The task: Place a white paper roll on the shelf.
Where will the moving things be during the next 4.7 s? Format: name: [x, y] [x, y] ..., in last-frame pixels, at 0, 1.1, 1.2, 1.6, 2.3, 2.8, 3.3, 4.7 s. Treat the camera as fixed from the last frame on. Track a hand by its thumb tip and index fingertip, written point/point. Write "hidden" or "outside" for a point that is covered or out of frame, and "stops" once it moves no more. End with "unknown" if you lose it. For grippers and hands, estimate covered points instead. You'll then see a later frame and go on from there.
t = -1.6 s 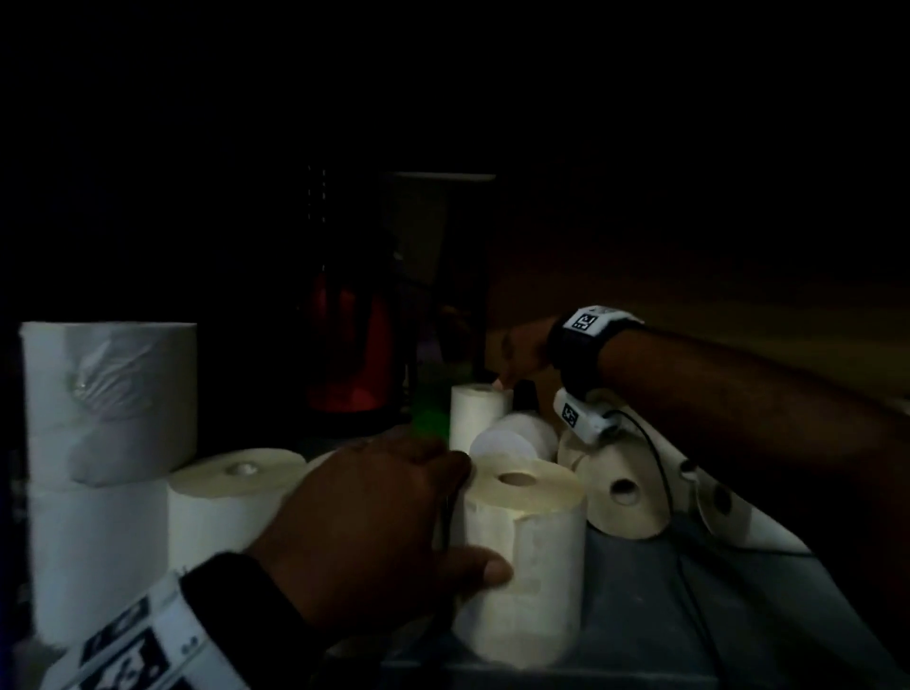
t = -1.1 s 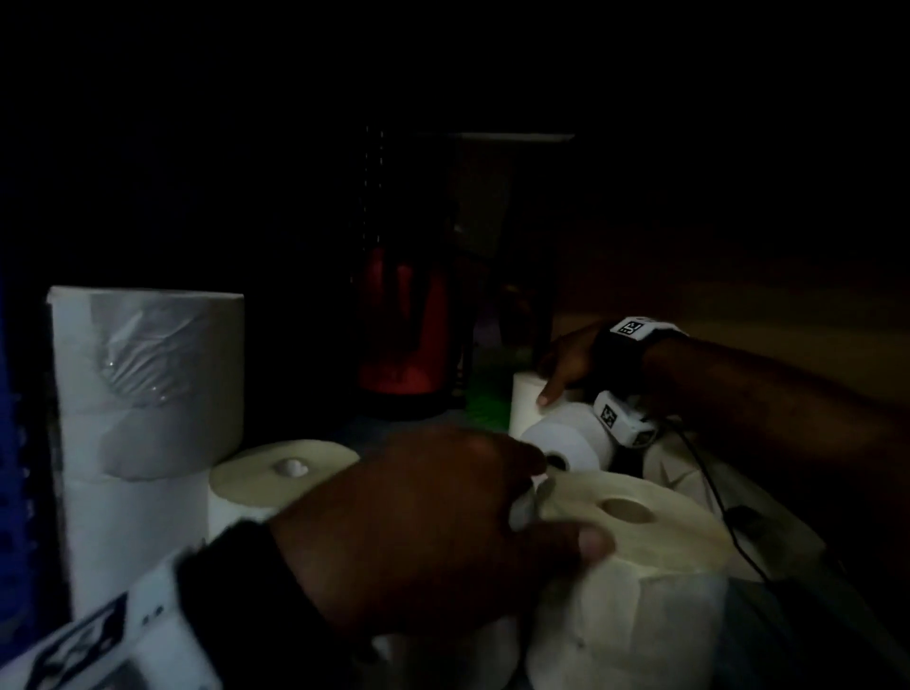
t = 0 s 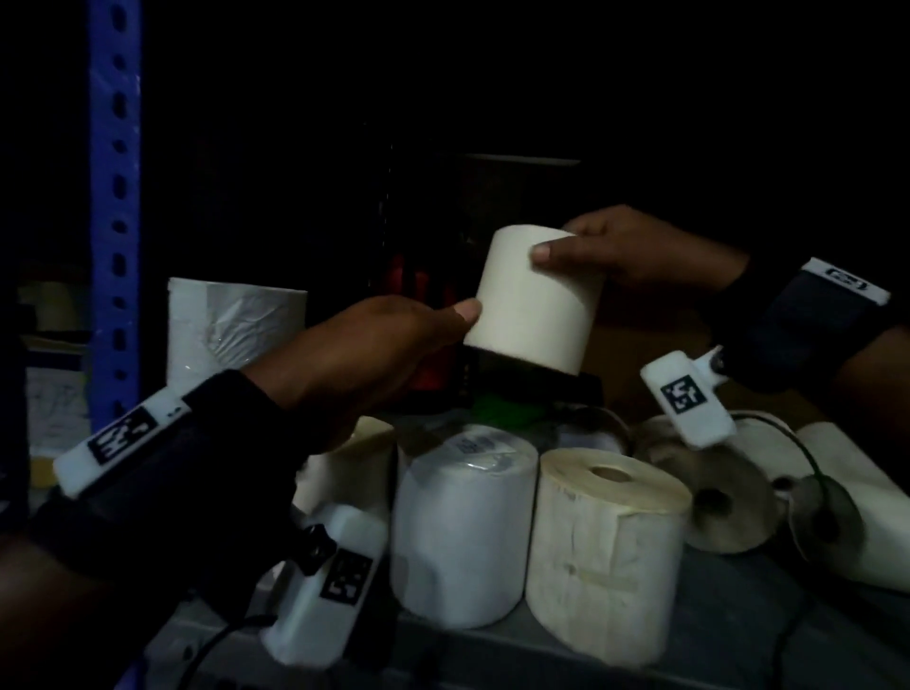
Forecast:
cream paper roll with cracked surface: [536, 299] [474, 382] [474, 382] [476, 381] [490, 365] [492, 358] [503, 315] [482, 385]
left hand: [482, 305]/[478, 342] [460, 482]/[472, 350] [462, 481]/[472, 352] [467, 482]/[475, 356] [480, 465]/[474, 311] [482, 370]/[454, 242] [459, 423]/[491, 209] [475, 427]/[429, 254]
right hand: [530, 260]/[545, 277] [504, 448]/[491, 341] [490, 463]/[491, 353] [495, 447]/[492, 357] [506, 446]/[504, 328] [536, 395]/[512, 268] [545, 361]/[525, 227] [487, 391]/[508, 295]

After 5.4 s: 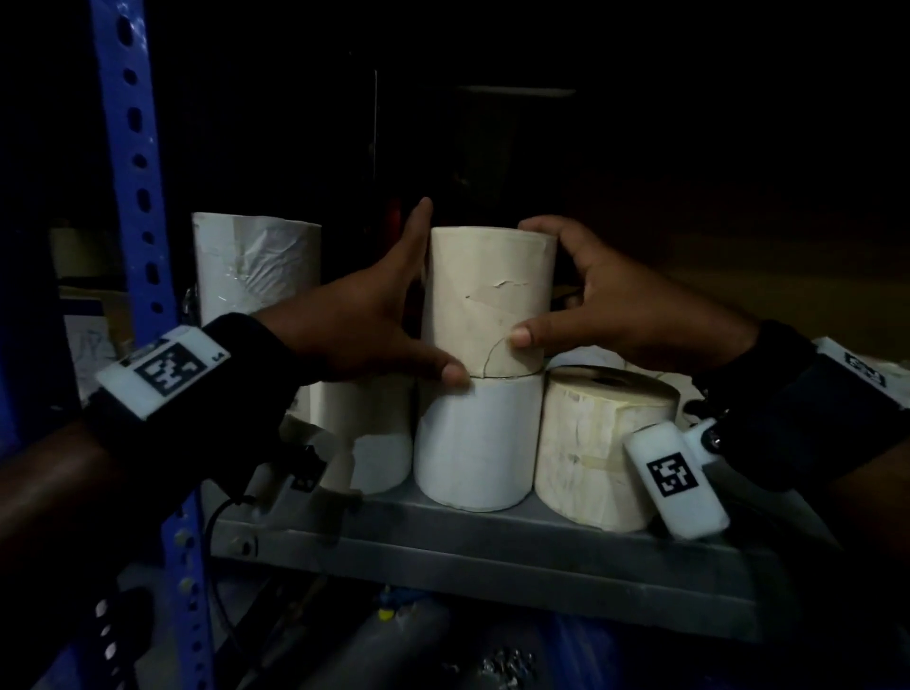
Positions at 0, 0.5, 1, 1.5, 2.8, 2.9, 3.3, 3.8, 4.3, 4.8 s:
small white paper roll: [586, 359] [586, 359] [586, 359] [584, 356] [564, 265] [554, 205] [469, 92] [365, 166] stops
left hand: [477, 377]/[425, 194] [473, 399]/[446, 208] [561, 300]/[535, 204] [510, 211]/[482, 191] [424, 222]/[410, 214] [429, 215]/[412, 200] [374, 222]/[356, 180] [327, 309]/[312, 243] [325, 321]/[298, 231] [297, 263]/[302, 207]
right hand: [517, 338]/[516, 226] [524, 362]/[519, 232] [621, 294]/[613, 272] [582, 362]/[594, 352] [556, 293]/[550, 206] [550, 238]/[554, 135] [466, 113]/outside [356, 163]/[353, 141] [370, 157]/[357, 151] [389, 158]/[351, 139]

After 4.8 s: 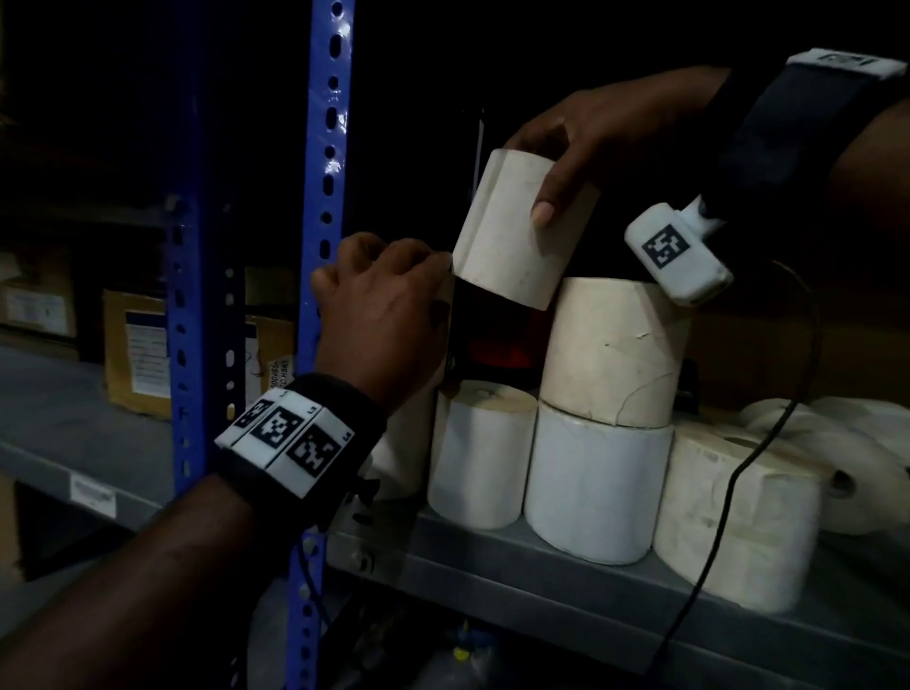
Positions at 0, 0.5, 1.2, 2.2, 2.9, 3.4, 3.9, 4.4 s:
small white paper roll: [523, 229] [524, 230] [528, 230] [502, 318] [499, 339] stops
left hand: [439, 307]/[447, 257] [440, 298]/[448, 249] [450, 276]/[451, 250] [504, 429]/[449, 308] [495, 460]/[449, 356] [496, 464]/[442, 365] [495, 463]/[439, 365] [503, 466]/[457, 368]
right hand: [537, 217]/[498, 199] [549, 215]/[497, 199] [558, 215]/[502, 199] [523, 315]/[467, 275] [485, 330]/[490, 319] [513, 347]/[473, 318] [467, 326]/[472, 305] [470, 318]/[474, 321]

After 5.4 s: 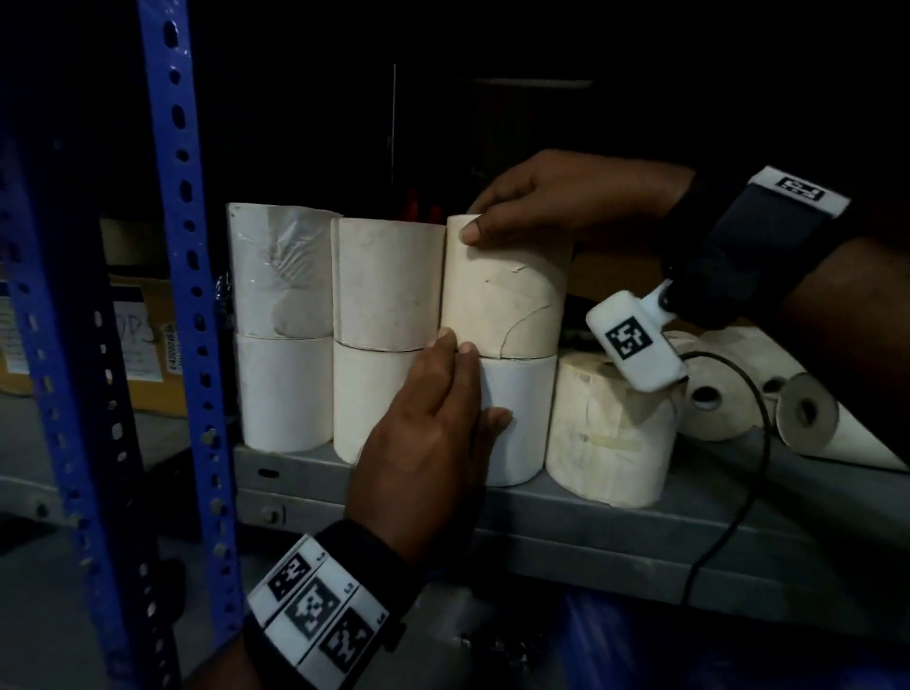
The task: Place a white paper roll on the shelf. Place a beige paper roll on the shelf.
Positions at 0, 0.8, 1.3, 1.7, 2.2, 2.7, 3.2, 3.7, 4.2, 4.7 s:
short beige paper roll: [714, 396] [714, 396] [714, 396] [714, 396] [714, 396] [722, 395] [714, 393] [721, 391] [750, 436] [739, 451]
left hand: [500, 419]/[469, 358] [517, 438]/[469, 353] [537, 455]/[534, 420] [630, 506]/[599, 489] [631, 515]/[600, 492] [706, 401]/[674, 357] [786, 346]/[730, 339] [710, 361]/[666, 352] [707, 409]/[684, 361] [731, 513]/[678, 344]
right hand: [462, 229]/[465, 230] [446, 226]/[474, 240] [650, 231]/[624, 248] [627, 459]/[660, 342] [629, 446]/[642, 367] [725, 348]/[735, 324] [730, 398]/[742, 375] [744, 389]/[750, 371] [758, 451]/[708, 371] [750, 485]/[689, 385]

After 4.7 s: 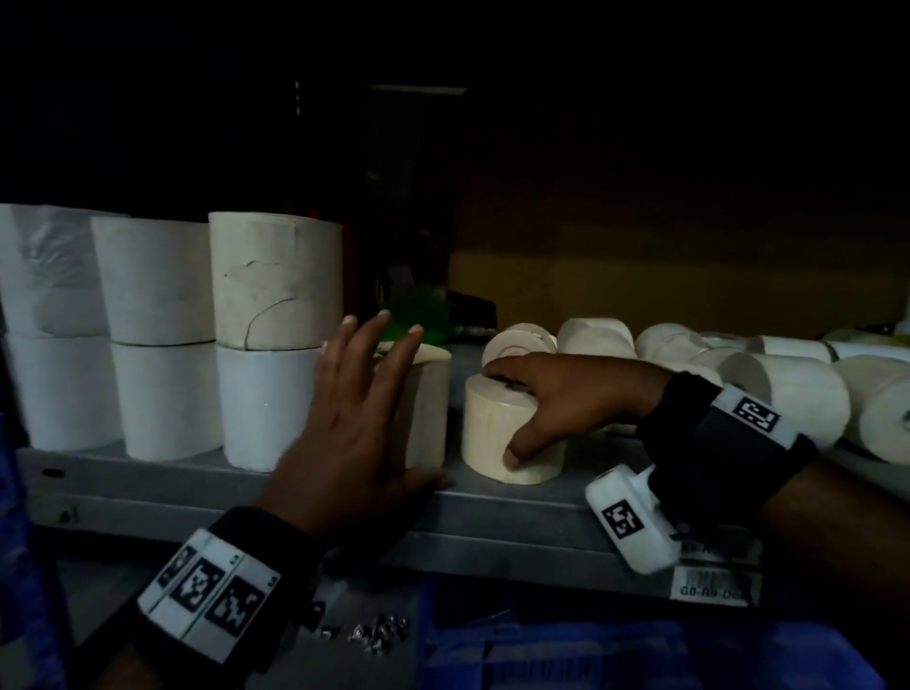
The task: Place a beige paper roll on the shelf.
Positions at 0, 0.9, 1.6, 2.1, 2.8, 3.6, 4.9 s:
short beige paper roll with peeling tab: [519, 346] [519, 346] [519, 346] [519, 346] [518, 360] [492, 371] [392, 310]
left hand: [453, 482]/[415, 330] [484, 517]/[419, 354] [520, 508]/[428, 357] [522, 509]/[429, 356] [444, 323]/[422, 337] [414, 308]/[413, 336] [379, 379]/[352, 365]
right hand: [503, 458]/[484, 370] [495, 471]/[470, 371] [501, 474]/[474, 371] [499, 472]/[475, 370] [521, 318]/[529, 298] [483, 362]/[481, 340] [375, 318]/[360, 254]

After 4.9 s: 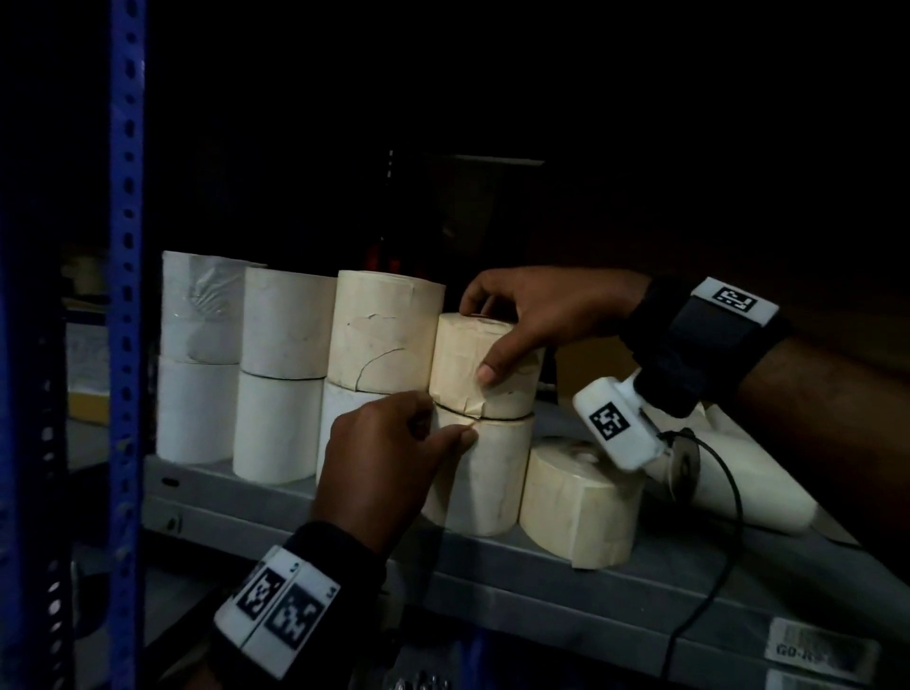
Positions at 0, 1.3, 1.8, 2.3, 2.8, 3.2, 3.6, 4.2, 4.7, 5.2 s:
smooth pale beige paper roll: [739, 484] hidden hidden hidden [745, 483] [797, 506] [823, 534] [700, 371] [617, 409] [615, 410]
left hand: [476, 431]/[449, 414] [482, 421]/[452, 428] [473, 418]/[446, 404] [507, 350]/[478, 322] [684, 448]/[664, 428] [673, 469]/[638, 483] [653, 457]/[639, 458] [619, 481]/[582, 438] [618, 492]/[574, 445] [633, 490]/[569, 435]
right hand: [477, 374]/[462, 313] [521, 436]/[499, 332] [520, 431]/[502, 335] [597, 355]/[587, 286] [728, 467]/[739, 424] [763, 490]/[736, 437] [789, 580]/[713, 461] [671, 346]/[674, 313] [592, 392]/[622, 345] [588, 441]/[606, 362]

